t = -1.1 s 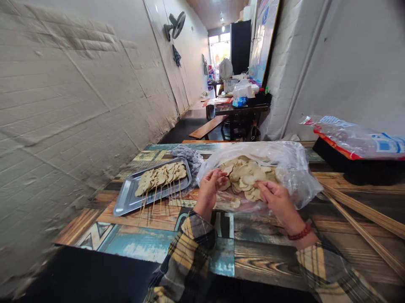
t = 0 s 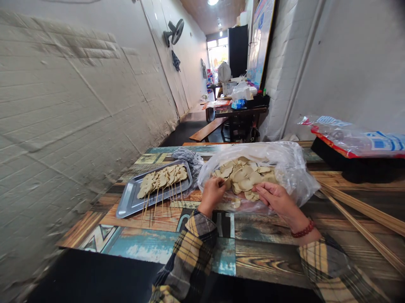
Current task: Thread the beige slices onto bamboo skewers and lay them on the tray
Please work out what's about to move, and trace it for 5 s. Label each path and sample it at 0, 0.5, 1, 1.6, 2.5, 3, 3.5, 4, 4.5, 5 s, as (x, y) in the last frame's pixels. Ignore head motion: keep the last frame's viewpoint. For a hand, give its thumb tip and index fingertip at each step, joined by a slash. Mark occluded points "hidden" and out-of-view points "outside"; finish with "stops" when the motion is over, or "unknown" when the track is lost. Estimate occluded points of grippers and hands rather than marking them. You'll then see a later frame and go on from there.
beige slice: (226, 183) (215, 176) (218, 173) (220, 174) (216, 181) stops
thin bamboo skewer: (248, 188) (240, 196) stops
left hand: (224, 186)/(225, 187) (219, 176)/(219, 174) (219, 177)/(220, 175) (221, 176)/(220, 175) (219, 174)/(217, 176) (221, 175)/(219, 179) (221, 176)/(221, 179) (224, 178)/(224, 181) stops
right hand: (254, 187)/(252, 193) (247, 198)/(250, 205) (247, 199)/(249, 206) (247, 199)/(249, 207) (246, 200)/(247, 207) (247, 200)/(247, 207) (247, 199)/(247, 206) (245, 199)/(246, 206) stops

